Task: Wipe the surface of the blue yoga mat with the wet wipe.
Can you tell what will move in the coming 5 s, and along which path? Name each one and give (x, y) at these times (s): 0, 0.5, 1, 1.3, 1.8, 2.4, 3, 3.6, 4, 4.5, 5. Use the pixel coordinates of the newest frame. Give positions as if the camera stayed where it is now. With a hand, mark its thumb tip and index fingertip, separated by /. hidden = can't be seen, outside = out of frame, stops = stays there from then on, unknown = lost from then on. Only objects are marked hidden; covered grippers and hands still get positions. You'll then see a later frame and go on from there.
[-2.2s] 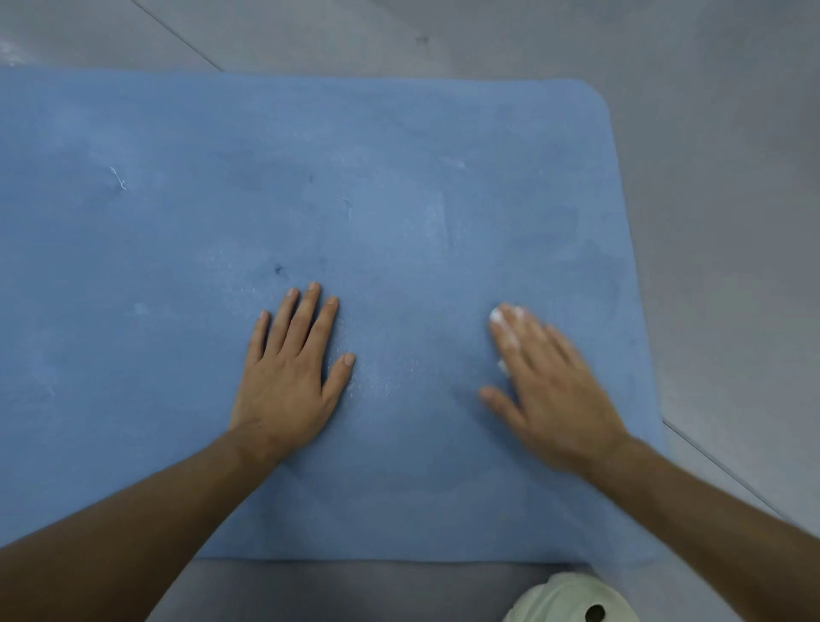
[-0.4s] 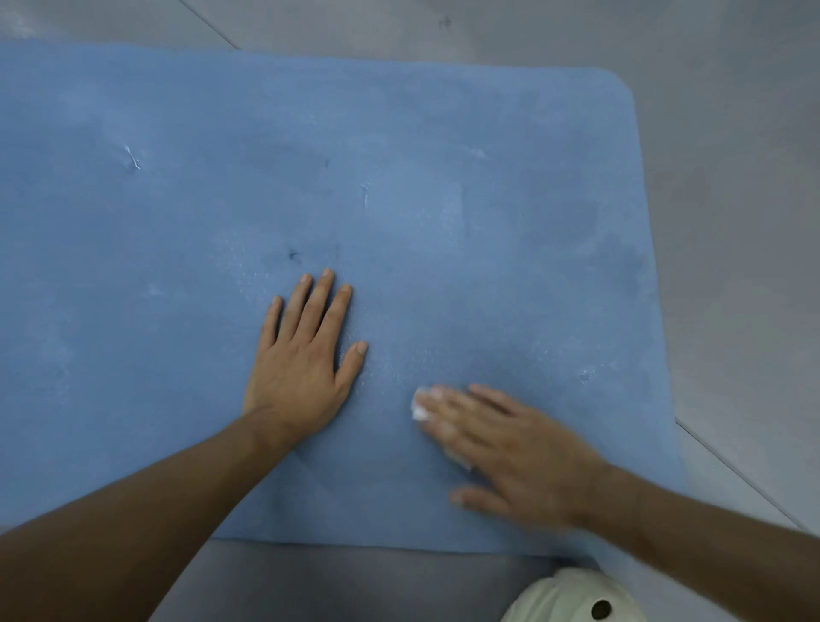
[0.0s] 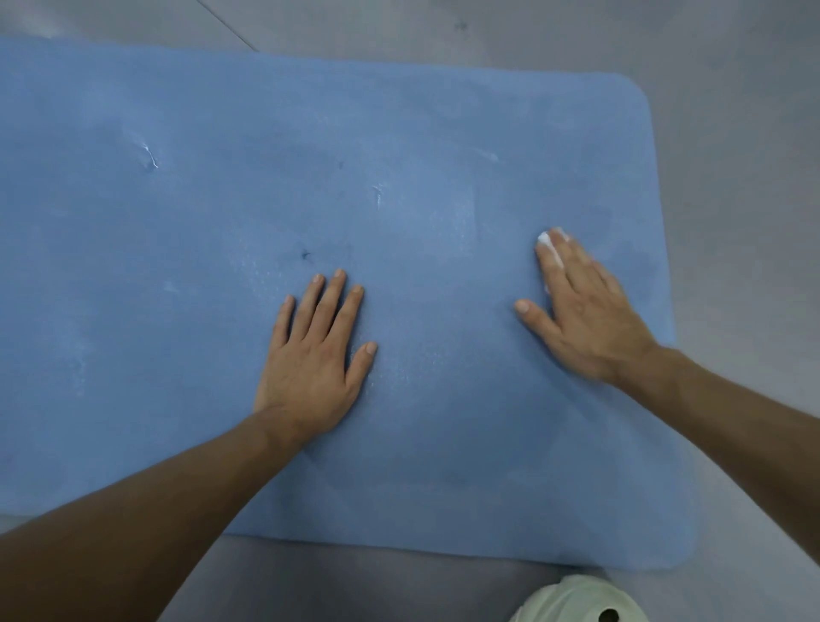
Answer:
white wet wipe: (551, 249) (448, 295) (553, 157) (416, 203) (567, 113) (406, 148) (574, 111) (463, 73) (630, 85) (431, 197) (523, 186)
left hand: (366, 339)/(349, 287) (365, 339)/(348, 286) (366, 341)/(350, 288) (365, 343)/(351, 289) (366, 345)/(353, 288) (368, 347)/(360, 291) (359, 240)/(334, 185) (358, 242)/(335, 188) (357, 242)/(335, 190) (356, 239)/(333, 185) (363, 254)/(340, 206)
right hand: (522, 303)/(544, 244) (462, 350)/(450, 289) (517, 199)/(552, 165) (403, 257)/(408, 209) (532, 146)/(570, 120) (400, 198)/(410, 149) (526, 138)/(578, 116) (439, 107)/(468, 76) (570, 109)/(629, 96) (428, 255)/(431, 201) (483, 229)/(506, 191)

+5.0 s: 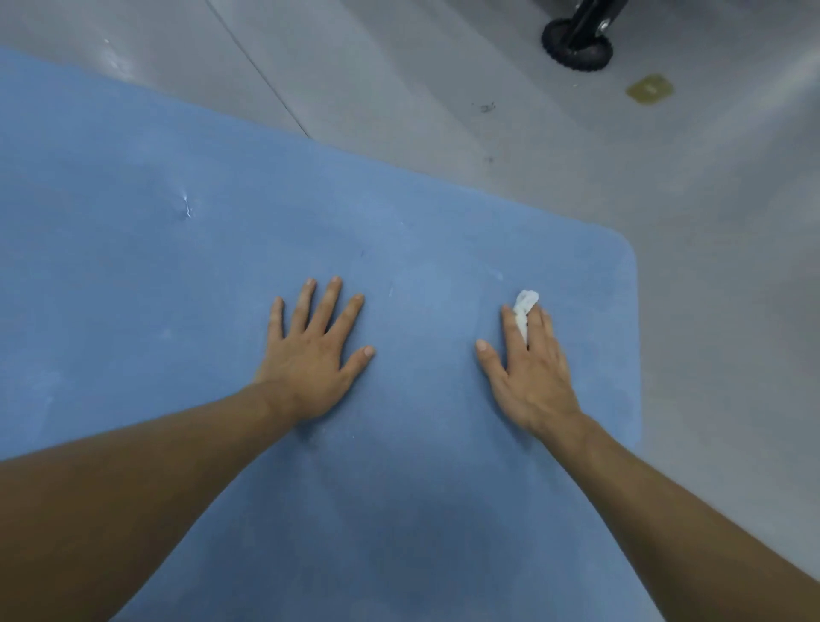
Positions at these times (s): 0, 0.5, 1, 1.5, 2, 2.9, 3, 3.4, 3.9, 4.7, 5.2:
white wet wipe: (524, 312) (463, 452) (623, 354) (543, 367) (494, 435) (485, 422) (452, 484) (610, 445) (499, 563) (596, 431) (501, 434)
left hand: (367, 343)/(354, 290) (365, 357)/(351, 307) (360, 372)/(347, 322) (359, 372)/(347, 324) (360, 371)/(348, 322) (359, 373)/(347, 323) (359, 372)/(347, 323) (359, 372)/(347, 322) (359, 372)/(345, 322) (359, 376)/(345, 324) (355, 382)/(343, 330)
right hand: (483, 344)/(507, 309) (453, 531)/(465, 452) (568, 381)/(612, 351) (524, 419)/(546, 365) (467, 522)/(491, 436) (464, 500)/(484, 429) (447, 575)/(454, 489) (583, 503)/(608, 446) outside/(506, 580) (575, 490)/(596, 428) (502, 502)/(508, 435)

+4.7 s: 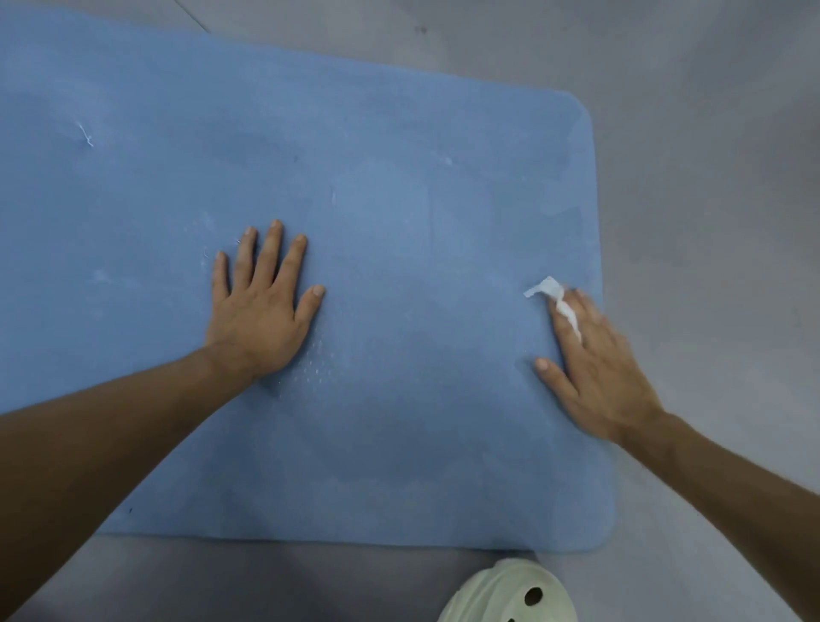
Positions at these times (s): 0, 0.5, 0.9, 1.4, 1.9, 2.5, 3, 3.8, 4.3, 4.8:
white wet wipe: (556, 299) (465, 318) (504, 219) (383, 335) (497, 148) (316, 325) (428, 165) (371, 150) (304, 164) (345, 238)
left hand: (314, 285)/(292, 237) (311, 292)/(290, 244) (311, 292)/(292, 245) (309, 297)/(293, 247) (300, 317)/(287, 261) (260, 336)/(254, 280) (199, 317)/(181, 259) (182, 314)/(157, 256) stops
right hand: (539, 355)/(557, 297) (472, 376)/(473, 318) (477, 282)/(507, 231) (406, 403)/(400, 338) (466, 188)/(500, 156) (356, 387)/(335, 326) (410, 230)/(434, 175) (378, 201)/(382, 148) (295, 225)/(306, 161) (329, 296)/(347, 240)

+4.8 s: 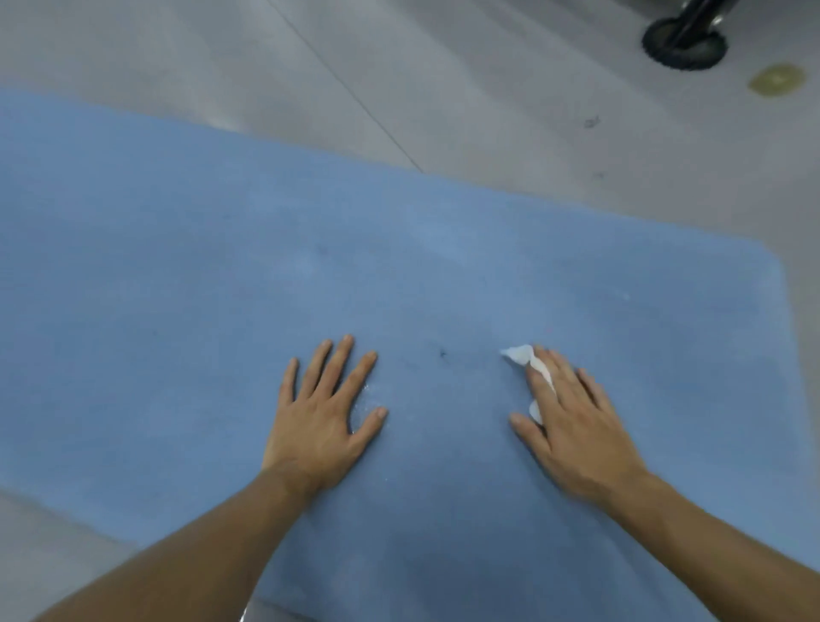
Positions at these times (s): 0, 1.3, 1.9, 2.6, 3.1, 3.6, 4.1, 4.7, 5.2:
white wet wipe: (532, 362) (551, 316) (403, 385) (334, 407) (523, 254) (370, 316) (538, 252) (387, 305) (558, 253)
left hand: (376, 407)/(366, 353) (297, 405)/(293, 358) (287, 401)/(290, 358) (285, 399)/(289, 356) (286, 401)/(290, 357) (285, 402)/(288, 357) (287, 401)/(289, 356) (287, 401)/(288, 356) (303, 376)/(296, 338)
right hand: (515, 417)/(528, 360) (511, 376)/(547, 324) (402, 445)/(411, 381) (341, 486)/(348, 420) (502, 293)/(529, 263) (365, 376)/(374, 325) (520, 288)/(544, 256) (397, 355)/(396, 306) (533, 289)/(563, 268)

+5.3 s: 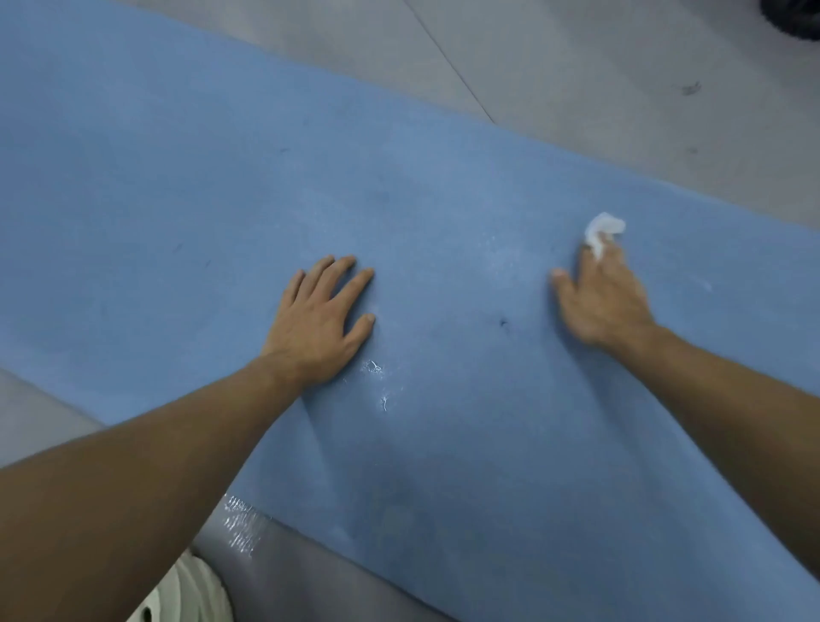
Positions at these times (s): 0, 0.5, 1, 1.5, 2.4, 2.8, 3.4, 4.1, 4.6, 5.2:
white wet wipe: (602, 232) (552, 235) (518, 209) (640, 209) (586, 180) (543, 198) (642, 225) (545, 270) (488, 289) (608, 256)
left hand: (366, 312)/(365, 270) (382, 300)/(383, 258) stops
right hand: (558, 272)/(593, 240) (550, 284)/(562, 244) (492, 253)/(518, 214) (624, 247)/(645, 224) (575, 214)/(591, 192) (514, 245)/(540, 209) (626, 264)/(650, 237) (557, 315)/(563, 273) (477, 352)/(491, 292) (602, 299)/(619, 266)

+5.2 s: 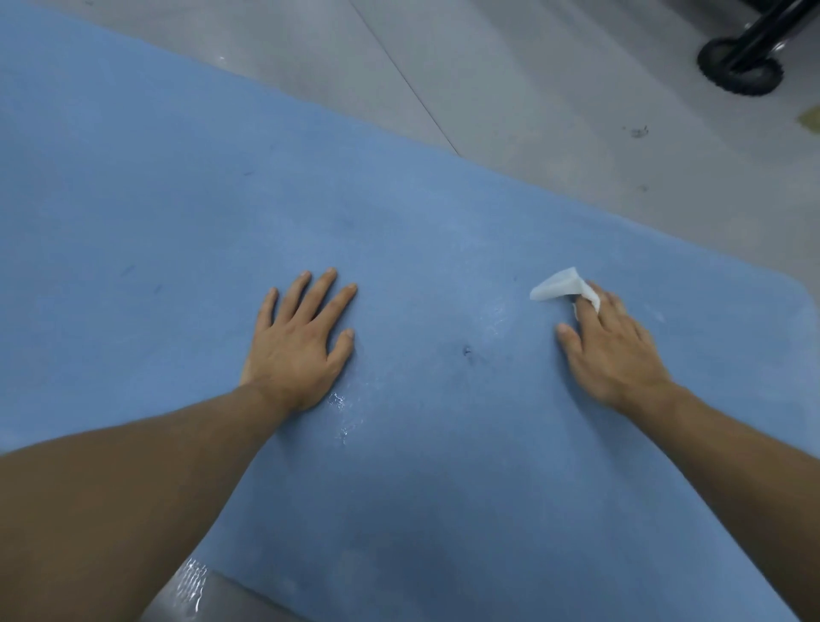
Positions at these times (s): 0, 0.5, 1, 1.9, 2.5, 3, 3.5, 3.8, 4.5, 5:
white wet wipe: (568, 286) (398, 389) (568, 302) (569, 312) (403, 422) (548, 348) (463, 383) (560, 327) (494, 349) (441, 380)
left hand: (345, 328)/(347, 282) (345, 329)/(347, 283) (344, 329)/(347, 282) (345, 328)/(347, 283) (345, 328)/(347, 283) (347, 330)/(343, 289) (348, 340)/(343, 297) (348, 343)/(344, 299) stops
right hand: (563, 329)/(578, 296) (410, 458)/(408, 392) (567, 346)/(582, 306) (574, 356)/(591, 307) (433, 484)/(426, 428) (525, 409)/(547, 348) (478, 434)/(480, 379) (549, 379)/(571, 328) (501, 395)/(510, 344) (431, 461)/(442, 389)

